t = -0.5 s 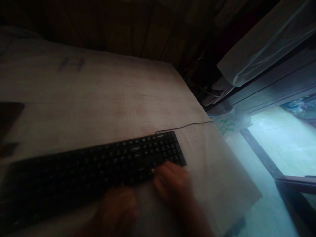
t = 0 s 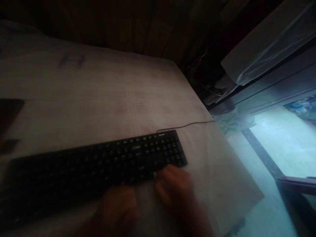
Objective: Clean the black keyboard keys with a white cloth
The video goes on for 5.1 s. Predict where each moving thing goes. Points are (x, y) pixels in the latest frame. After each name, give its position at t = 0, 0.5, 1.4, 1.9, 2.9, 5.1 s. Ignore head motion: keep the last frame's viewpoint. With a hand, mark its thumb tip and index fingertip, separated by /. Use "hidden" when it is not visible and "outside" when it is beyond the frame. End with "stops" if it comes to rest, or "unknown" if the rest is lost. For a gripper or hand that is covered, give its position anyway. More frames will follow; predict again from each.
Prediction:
white cloth: (156, 174) (167, 171) (161, 172) (149, 179) (172, 178) (146, 159)
right hand: (162, 177)/(158, 184) (170, 169)/(164, 173) (167, 176)/(164, 185) (158, 183)/(154, 191) (172, 174)/(168, 177) (152, 161)/(149, 168)

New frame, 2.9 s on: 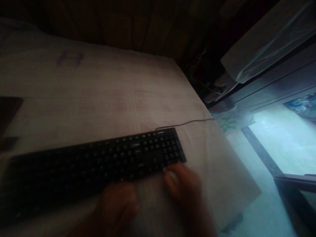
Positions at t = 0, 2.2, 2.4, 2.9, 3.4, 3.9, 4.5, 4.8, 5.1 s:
white cloth: (171, 174) (145, 156) (145, 162) (149, 159) (166, 170) (159, 204) (152, 232) outside outside
left hand: (131, 204)/(130, 215) (125, 205)/(125, 213) (129, 205)/(132, 211) (131, 204)/(132, 213) (137, 194)/(138, 196) (143, 213)/(148, 201) (131, 233)/outside (136, 236)/outside outside
right hand: (171, 171)/(167, 174) (151, 158)/(148, 165) (152, 164)/(151, 172) (154, 162)/(152, 169) (159, 168)/(156, 170) (148, 202)/(146, 203) (139, 234)/(134, 228) outside/(135, 233) outside/(136, 218)

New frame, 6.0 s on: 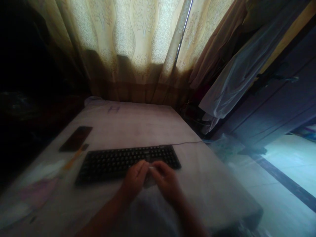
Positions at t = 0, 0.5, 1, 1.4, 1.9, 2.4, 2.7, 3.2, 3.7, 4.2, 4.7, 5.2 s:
white cloth: (151, 172) (167, 149) (159, 157) (156, 165) (156, 167) (146, 163) (147, 164) (151, 169) (155, 168) (158, 170) (153, 186) (158, 176)
left hand: (150, 162)/(146, 175) (158, 175)/(158, 177) (148, 158)/(151, 157) (152, 160)/(153, 163) (153, 172)/(151, 168) (146, 162)/(142, 166) (144, 162)/(143, 168) (152, 174)/(154, 162) (156, 168)/(156, 165) (159, 170)/(155, 171) (159, 168)/(155, 169) (158, 172)/(155, 167)
right hand: (152, 169)/(148, 169) (169, 150)/(167, 151) (158, 157)/(157, 158) (153, 160)/(154, 162) (156, 159)/(158, 162) (162, 161)/(160, 161) (155, 167)/(153, 171) (159, 175)/(155, 176) (160, 170)/(156, 168) (166, 168)/(162, 167) (162, 173)/(157, 167) (159, 174)/(157, 172)

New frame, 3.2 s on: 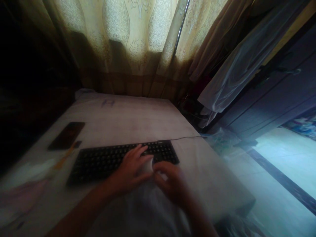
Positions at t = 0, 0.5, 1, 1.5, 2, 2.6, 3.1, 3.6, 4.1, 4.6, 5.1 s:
white cloth: (149, 167) (153, 166) (156, 169) (151, 186) (155, 175) (155, 175) (150, 174) (147, 172) (149, 170) (149, 170) (147, 168)
left hand: (149, 173)/(152, 160) (154, 166)/(154, 162) (157, 169)/(153, 169) (157, 168)/(152, 167) (156, 171)/(153, 165) (153, 172)/(150, 175) (150, 172)/(149, 175) (146, 168)/(145, 171) (148, 169)/(145, 170) (148, 168)/(148, 170) (146, 166)/(145, 168)
right hand: (157, 173)/(153, 175) (158, 168)/(154, 166) (164, 167)/(160, 165) (160, 172)/(155, 166) (157, 172)/(155, 171) (156, 173)/(152, 169) (155, 174)/(153, 175) (150, 174)/(145, 174) (153, 174)/(149, 172) (153, 169)/(148, 169) (150, 172)/(145, 168)

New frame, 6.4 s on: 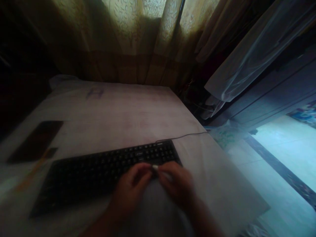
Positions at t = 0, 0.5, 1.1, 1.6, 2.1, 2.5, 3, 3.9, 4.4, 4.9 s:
white cloth: (157, 169) (163, 151) (157, 153) (157, 155) (160, 158) (158, 153) (158, 156) (164, 144) (155, 152) (156, 156)
left hand: (149, 175)/(151, 171) (144, 182)/(151, 178) (145, 179)/(151, 177) (144, 179)/(151, 179) (145, 179)/(150, 179) (146, 181)/(150, 182) (147, 182)/(150, 183) (144, 179)/(149, 180) stops
right hand: (161, 170)/(158, 172) (162, 149)/(159, 150) (157, 151)/(154, 153) (159, 155)/(155, 158) (160, 155)/(157, 159) (157, 151)/(154, 151) (158, 155)/(155, 157) (160, 145)/(157, 147) (153, 151)/(150, 151) (154, 156)/(151, 157)

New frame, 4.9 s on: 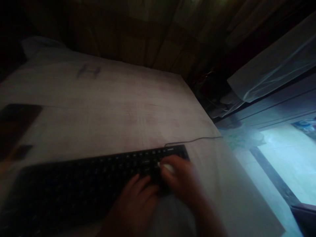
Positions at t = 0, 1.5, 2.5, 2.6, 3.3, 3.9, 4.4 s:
white cloth: (167, 167) (167, 168) (174, 163) (175, 163) (169, 166) (170, 164) (178, 163)
right hand: (165, 166)/(160, 167) (163, 166)/(157, 167) (171, 161)/(167, 161) (172, 161)/(168, 161) (165, 163)/(160, 164) (168, 161)/(163, 161) (175, 159)/(171, 159)

